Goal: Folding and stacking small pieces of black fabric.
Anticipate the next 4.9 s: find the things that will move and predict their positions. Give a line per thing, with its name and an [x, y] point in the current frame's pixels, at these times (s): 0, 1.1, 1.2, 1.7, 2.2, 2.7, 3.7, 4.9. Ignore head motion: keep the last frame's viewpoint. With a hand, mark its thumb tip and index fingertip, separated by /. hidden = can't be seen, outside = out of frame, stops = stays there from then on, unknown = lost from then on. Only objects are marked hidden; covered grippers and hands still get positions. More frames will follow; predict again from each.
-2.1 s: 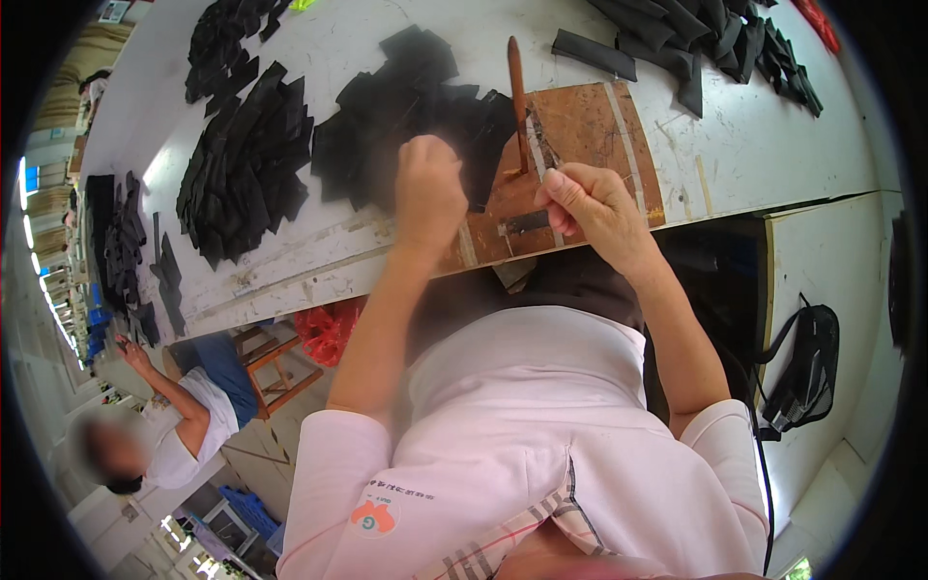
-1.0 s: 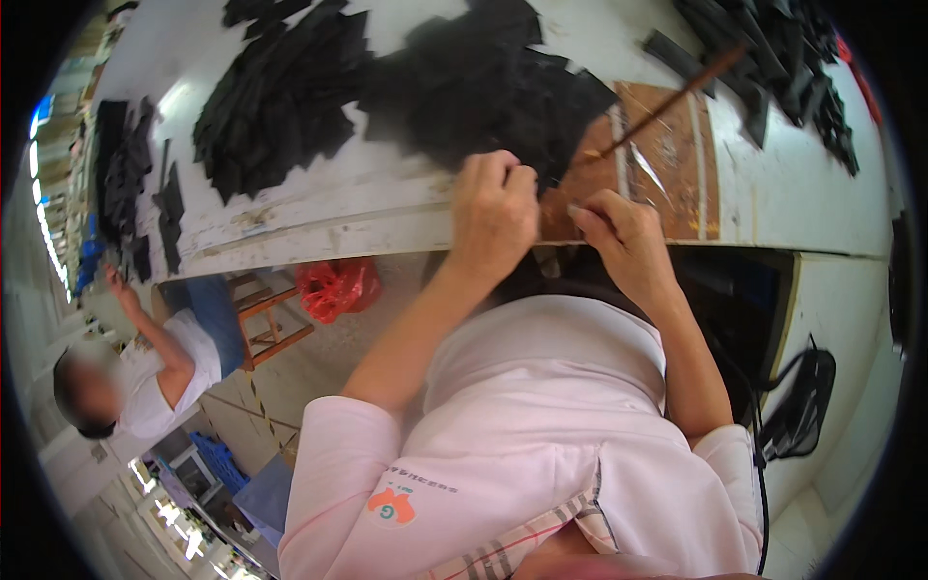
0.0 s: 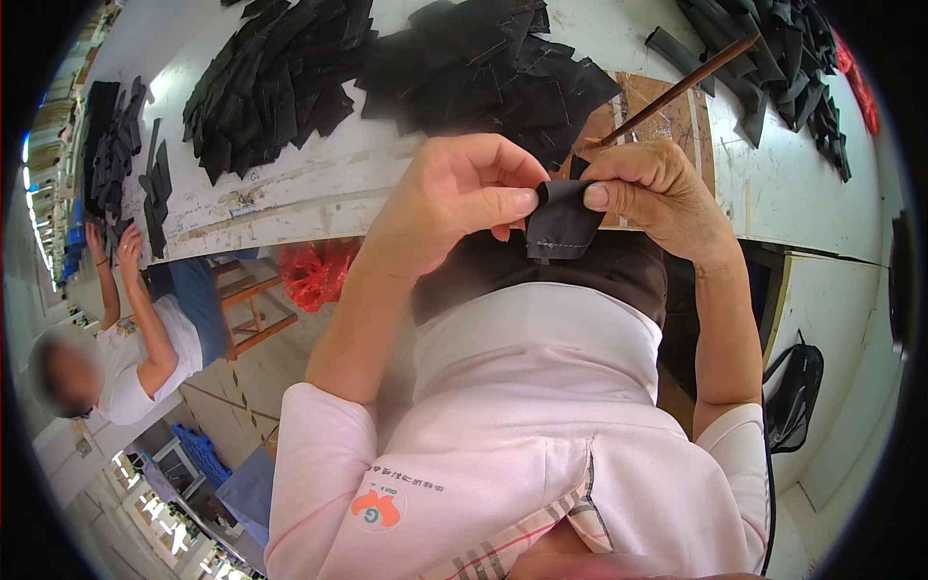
small black fabric piece: [561, 220] [567, 151] [570, 146] [615, 217] [704, 23] [665, 89] [642, 58] [651, 71]
left hand: [529, 197]/[542, 182] [542, 181]/[541, 152] [525, 173]/[528, 141] [599, 226]/[600, 153] outside [647, 81]/[641, 55] [634, 59]/[626, 40] [658, 64]/[650, 64]
right hand: [584, 197]/[587, 205] [589, 180]/[580, 189] [582, 175]/[573, 192] [655, 191]/[637, 201] [732, 8]/[724, 57] [680, 65]/[668, 105] [658, 102]/[698, 106] [647, 115]/[677, 126]

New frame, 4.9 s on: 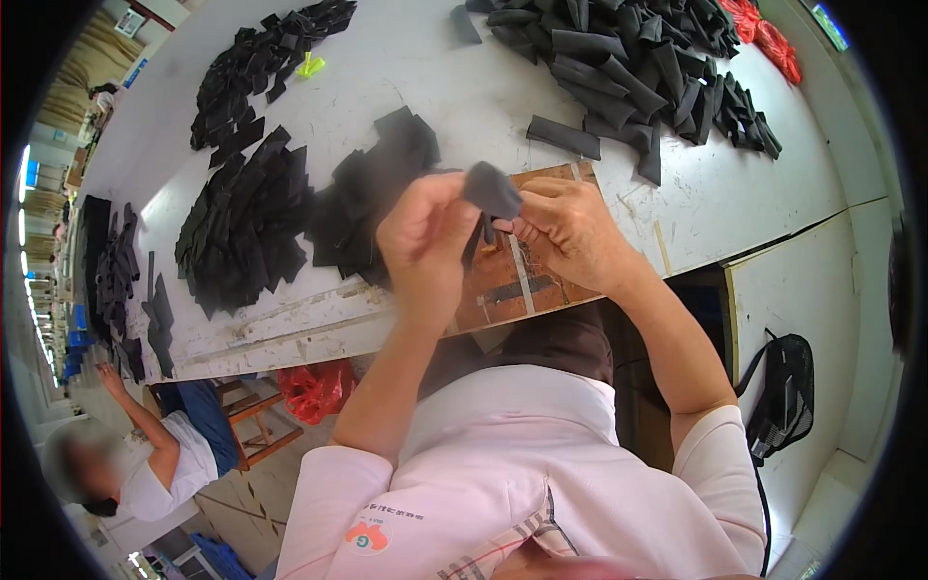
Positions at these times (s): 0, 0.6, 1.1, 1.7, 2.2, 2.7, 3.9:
small black fabric piece: [489, 194] [520, 182] [473, 189] [469, 187] hidden hidden hidden
left hand: [481, 195]/[478, 195] [521, 201]/[522, 184] [418, 176]/[441, 158] [426, 199]/[436, 185] [459, 240]/[446, 222] [437, 227]/[432, 227] [419, 317]/[423, 301]
right hand: [502, 228]/[535, 225] [506, 231]/[509, 224] [499, 224]/[528, 217] [510, 222]/[515, 217] [520, 277]/[519, 287] [491, 294]/[499, 303] [466, 248]/[454, 266]

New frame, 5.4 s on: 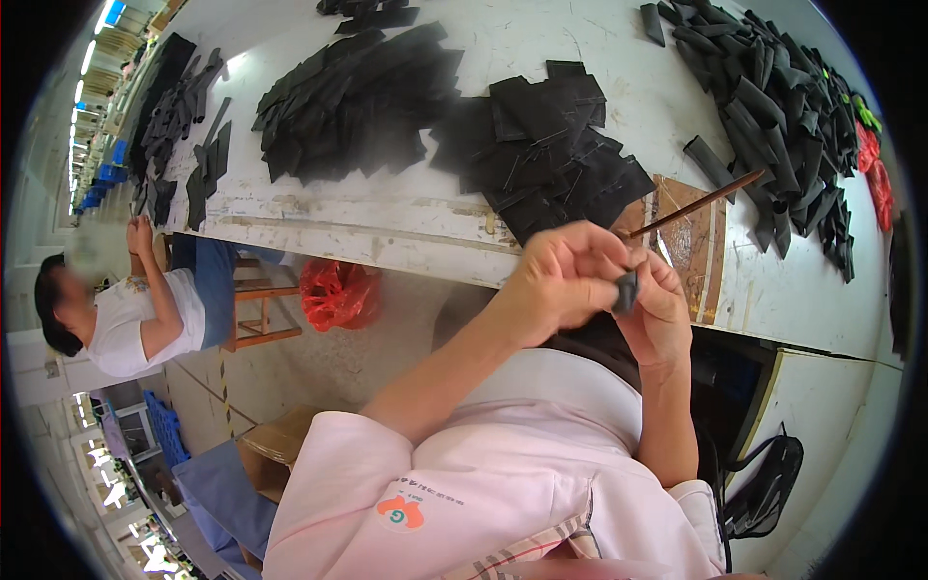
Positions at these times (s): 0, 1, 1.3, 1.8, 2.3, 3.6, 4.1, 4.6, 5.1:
small black fabric piece: [625, 289] [698, 171] [715, 187] [708, 190] [678, 165] [684, 196] [705, 184] [715, 185] [696, 187]
left hand: [608, 292]/[620, 259] [670, 152]/[687, 141] [691, 130]/[703, 119] [712, 125]/[703, 113] [686, 117]/[684, 114] [690, 196]/[697, 158] [713, 199]/[704, 188] [734, 206]/[733, 182] [716, 207]/[720, 186]
right hand: [638, 259]/[634, 273] [717, 152]/[704, 188] [763, 169]/[741, 191] [727, 162]/[711, 193] [706, 157]/[698, 195] [663, 233]/[683, 225] [694, 217]/[719, 221] [691, 213]/[705, 211] [663, 224]/[681, 217]

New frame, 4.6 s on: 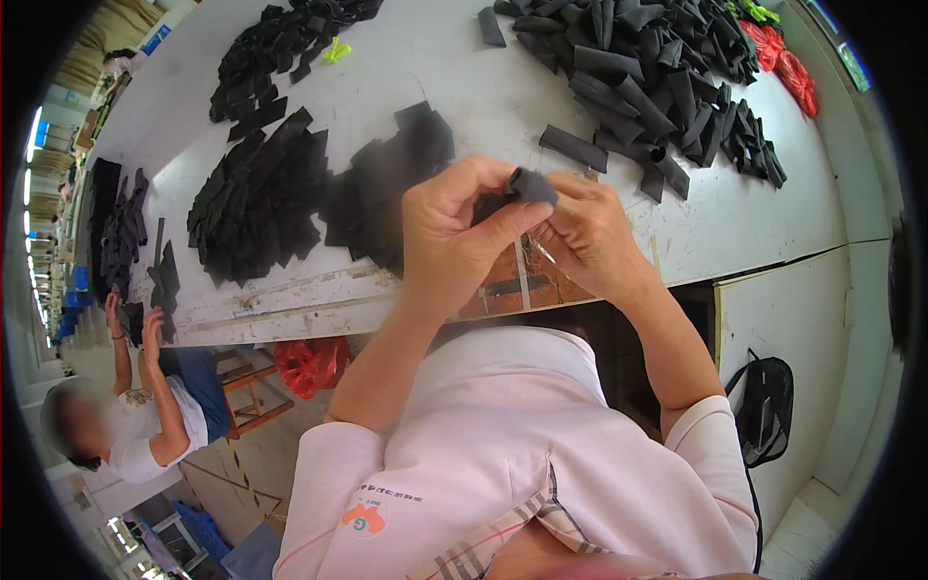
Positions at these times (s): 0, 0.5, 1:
small black fabric piece: [526, 190] [525, 192] [523, 212]
left hand: [537, 206]/[531, 185] [541, 206]/[540, 184] [513, 195]/[527, 178]
right hand: [519, 220]/[535, 211] [510, 233]/[525, 221] [507, 244]/[520, 215]

